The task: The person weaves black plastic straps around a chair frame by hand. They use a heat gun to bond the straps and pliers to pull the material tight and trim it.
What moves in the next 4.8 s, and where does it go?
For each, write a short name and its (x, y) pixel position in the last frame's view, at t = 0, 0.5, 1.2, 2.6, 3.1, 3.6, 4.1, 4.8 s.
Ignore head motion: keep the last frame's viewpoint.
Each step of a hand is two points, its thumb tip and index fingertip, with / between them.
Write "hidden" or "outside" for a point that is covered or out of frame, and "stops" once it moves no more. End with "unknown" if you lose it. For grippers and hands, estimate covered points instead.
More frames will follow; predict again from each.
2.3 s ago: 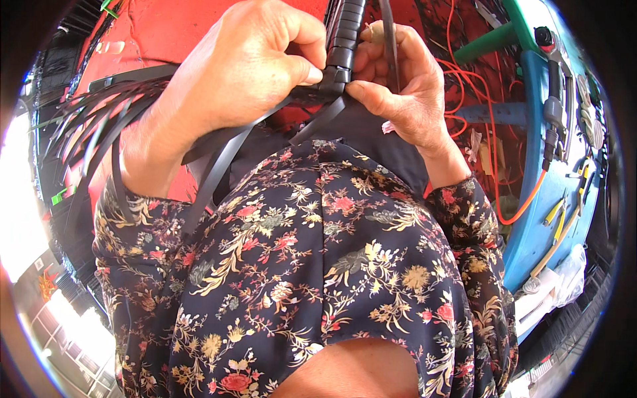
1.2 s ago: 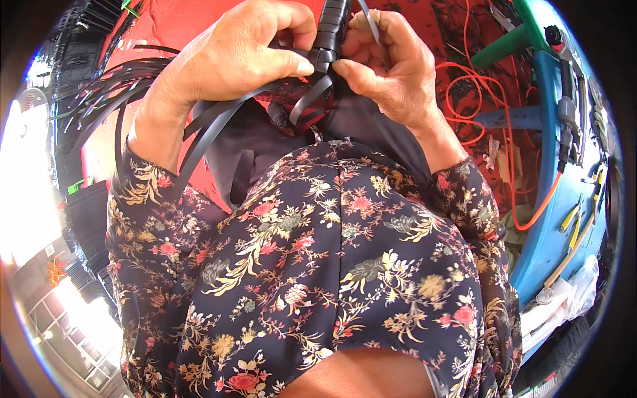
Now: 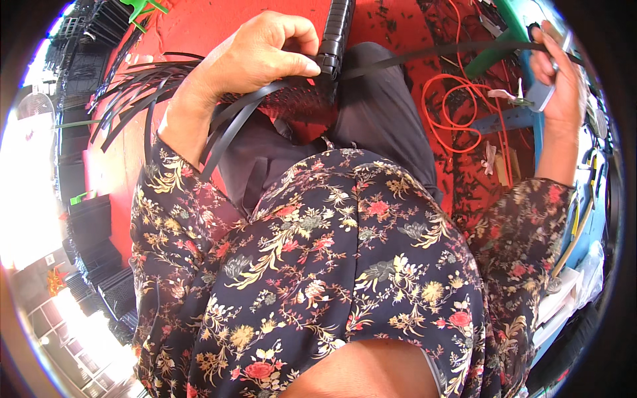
curved metal weaving tool: (546, 72) (573, 105) (396, 133) (375, 71) (375, 67) (380, 68) (383, 72) (419, 58)
long black plastic strap: (438, 51) (453, 90) (374, 77) (326, 72) (325, 73) (327, 74) (344, 74) (348, 67)
black woven frame with loose strap ends: (294, 88) (291, 82) (288, 72) (283, 92) (286, 97) (290, 98) (289, 96) (308, 92)
left hand: (313, 70)/(308, 61) (307, 46)/(308, 31) (324, 117)/(331, 115) (293, 64)/(285, 50) (294, 63)/(290, 45) (291, 66)/(288, 51) (296, 61)/(290, 47) (336, 46)/(336, 37)

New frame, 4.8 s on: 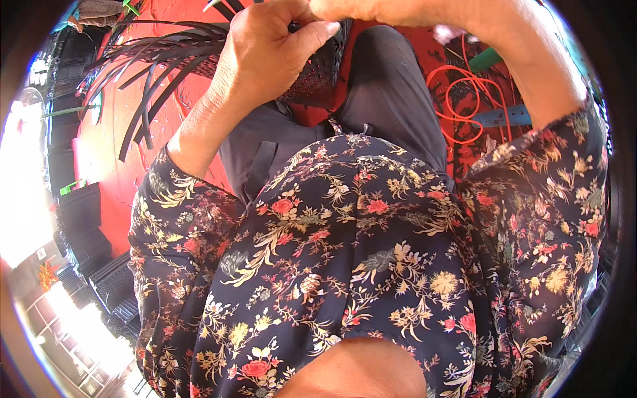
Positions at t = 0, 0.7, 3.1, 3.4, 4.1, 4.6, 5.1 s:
curved metal weaving tool: (419, 43) (463, 34) (360, 67) (361, 67) (342, 61) (352, 54) (354, 52)
long black plastic strap: (351, 51) (356, 43) (397, 36) (397, 34) (371, 6) (384, 18) (387, 17)
black woven frame with loose strap ends: (309, 76) (295, 74) (297, 82) (299, 81) (301, 75) (299, 72) (290, 79)
left hand: (340, 28)/(340, 19) (289, 32)/(284, 41) (298, 56)/(292, 52) (298, 56)/(292, 52) (292, 54)/(289, 47) (298, 43)/(297, 32) (315, 27)/(305, 29)
right hand: outside outside (389, 82)/(374, 52) (389, 80)/(374, 50) (356, 82)/(344, 45) (361, 71)/(359, 46) (364, 61)/(366, 41)

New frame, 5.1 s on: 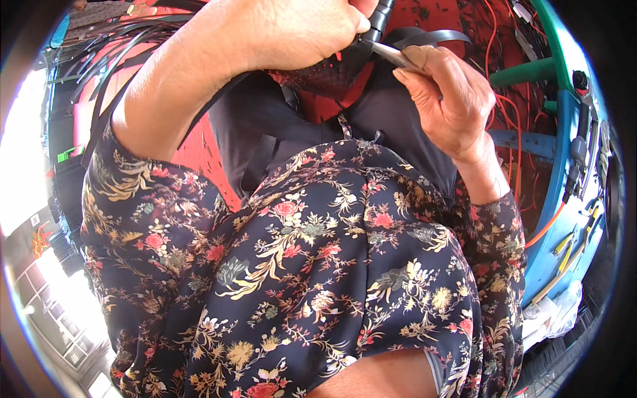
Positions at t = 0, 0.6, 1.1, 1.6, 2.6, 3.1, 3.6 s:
curved metal weaving tool: (410, 66) (397, 71) (401, 68) (391, 75) (403, 80) (431, 105) (431, 105)
long black plastic strap: (438, 37) (407, 55) (421, 48) (426, 49) (431, 59) (458, 21) hidden
black woven frame with loose strap ends: (323, 74) (323, 74) (328, 80) (305, 79) (344, 84) (368, 75) (368, 75)
left hand: (362, 27)/(351, 25) (339, 43)/(341, 43) (356, 50)/(353, 39) (351, 55)/(352, 44) (338, 67)/(343, 56) (379, 50)/(389, 35) outside
right hand: (394, 71)/(403, 52) (395, 71)/(398, 87) (396, 71)/(403, 65) (396, 82)/(404, 71) (400, 90)/(403, 70) unknown

